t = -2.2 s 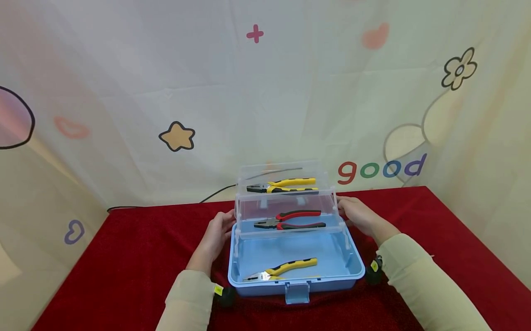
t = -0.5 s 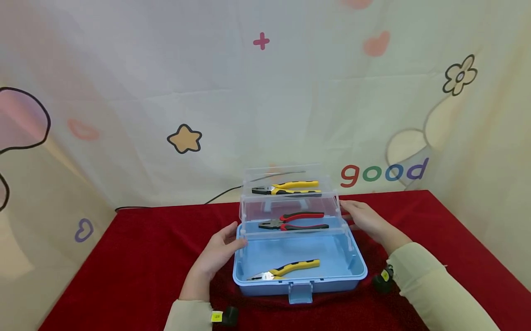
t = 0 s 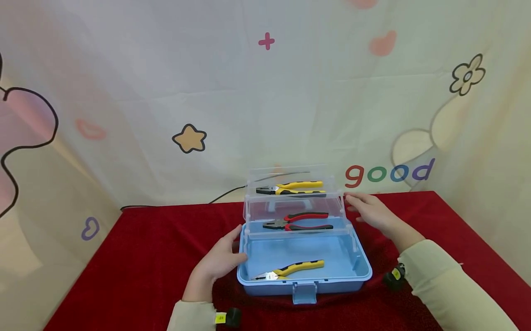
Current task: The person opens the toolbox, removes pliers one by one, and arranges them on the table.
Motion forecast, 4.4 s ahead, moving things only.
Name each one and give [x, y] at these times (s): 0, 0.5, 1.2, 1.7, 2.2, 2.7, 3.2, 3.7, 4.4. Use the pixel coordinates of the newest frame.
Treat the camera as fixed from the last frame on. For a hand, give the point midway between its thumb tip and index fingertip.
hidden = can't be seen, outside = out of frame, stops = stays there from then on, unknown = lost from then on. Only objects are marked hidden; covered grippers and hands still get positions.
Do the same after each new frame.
right hand: [343, 194] [340, 186] [330, 177] [320, 176] [316, 181] [313, 181] [309, 180] stops

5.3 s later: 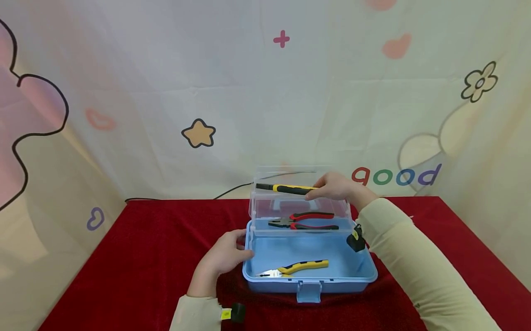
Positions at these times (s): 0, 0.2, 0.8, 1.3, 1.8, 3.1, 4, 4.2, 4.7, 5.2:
yellow and black combination pliers: [290, 189] [291, 189] [290, 188] [291, 188] [295, 187] [311, 187] [326, 190] [328, 190] [333, 194] [340, 197]
right hand: [308, 193] [307, 194] [301, 193] [300, 191] [304, 189] [323, 189] [339, 192] [340, 193] [344, 197] [349, 200]

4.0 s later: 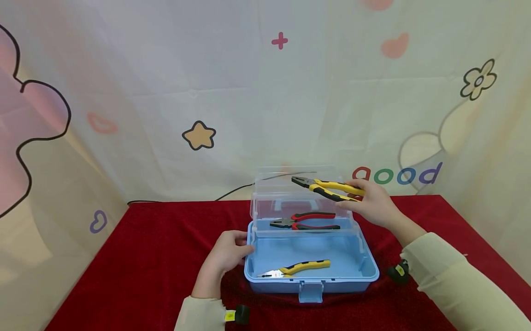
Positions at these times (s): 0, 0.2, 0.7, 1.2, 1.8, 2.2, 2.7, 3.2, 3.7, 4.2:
yellow and black combination pliers: [326, 189] [328, 190] [334, 194] [340, 197] [348, 199] [356, 201] [364, 204] [372, 206] [381, 211] [388, 214]
right hand: [339, 192] [341, 193] [345, 196] [350, 200] [358, 203] [365, 205] [373, 210] [380, 213] [388, 217] [394, 219]

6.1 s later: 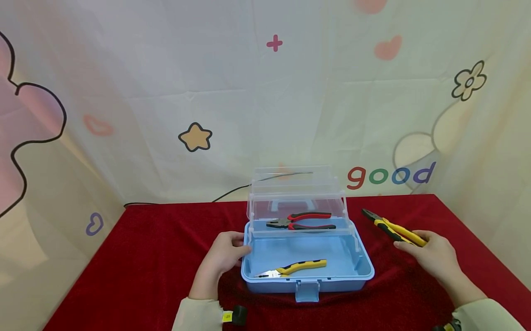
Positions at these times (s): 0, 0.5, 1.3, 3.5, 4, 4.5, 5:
yellow and black combination pliers: [392, 230] [390, 233] [389, 233] [376, 238] [375, 240] [382, 248] [382, 248]
right hand: [398, 233] [398, 235] [394, 238] [381, 256] [380, 257] [381, 254] [380, 239]

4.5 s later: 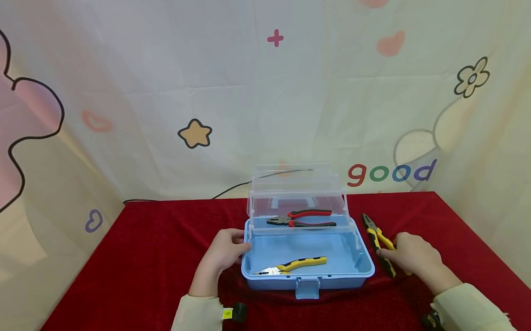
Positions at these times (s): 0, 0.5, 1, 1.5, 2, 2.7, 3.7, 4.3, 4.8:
right hand: [381, 252] [381, 237] [376, 230] [368, 225] [358, 220] [345, 212] [323, 211] [311, 213] [304, 217]

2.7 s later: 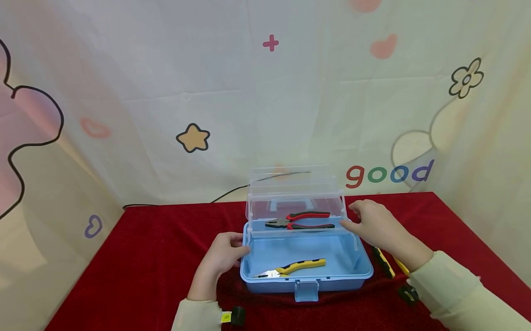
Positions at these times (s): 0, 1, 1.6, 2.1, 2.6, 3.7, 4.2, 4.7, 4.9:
right hand: [343, 213] [321, 213] [309, 215] [302, 218] [297, 220] [302, 217] [307, 216] stops

